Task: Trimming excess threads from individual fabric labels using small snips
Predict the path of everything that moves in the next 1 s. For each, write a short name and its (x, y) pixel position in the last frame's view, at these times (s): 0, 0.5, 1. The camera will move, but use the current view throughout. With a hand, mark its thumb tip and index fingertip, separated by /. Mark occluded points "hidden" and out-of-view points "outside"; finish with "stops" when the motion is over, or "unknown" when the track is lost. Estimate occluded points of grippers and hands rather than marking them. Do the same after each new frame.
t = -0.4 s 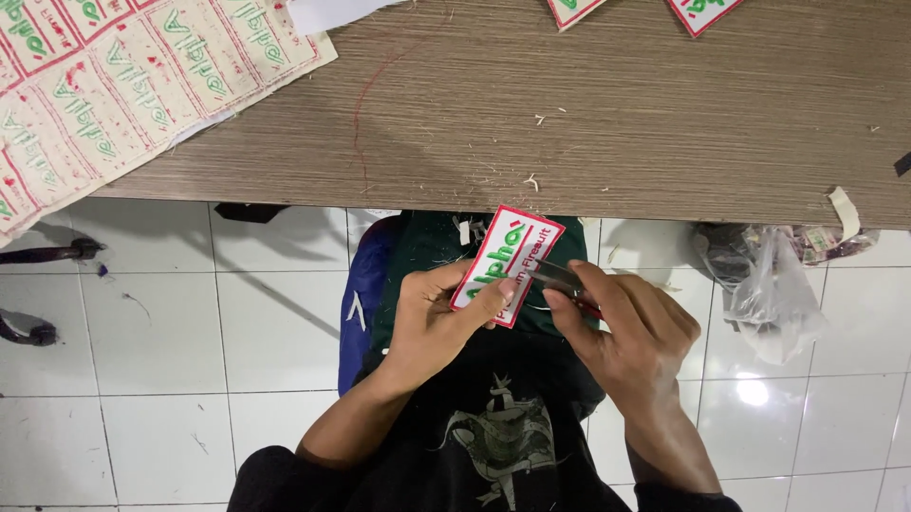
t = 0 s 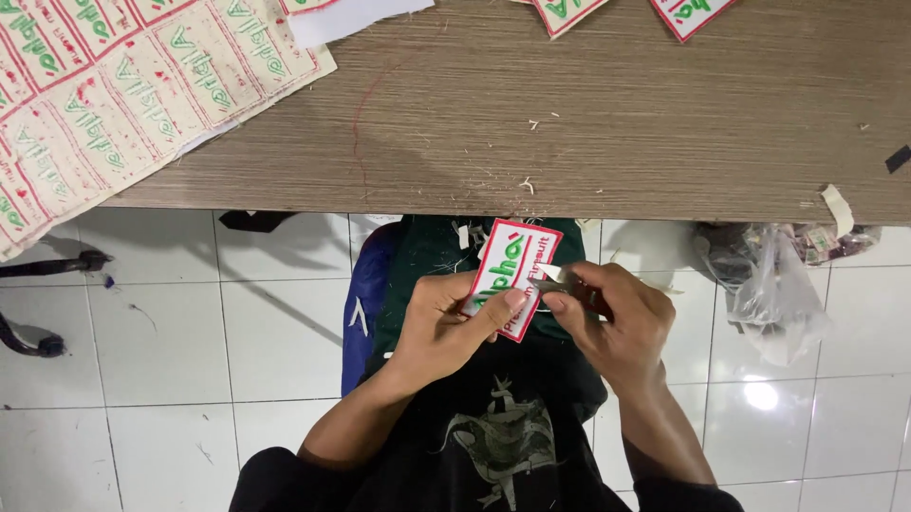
red-bordered Alpha fabric label: (511, 279) (518, 274) (542, 267)
small metal thread snips: (568, 286) (567, 288) (605, 254)
left hand: (525, 296)/(521, 308) (514, 294)/(518, 305) (548, 315)/(549, 299)
right hand: (553, 288)/(573, 274) (560, 294)/(581, 288) (572, 239)/(581, 261)

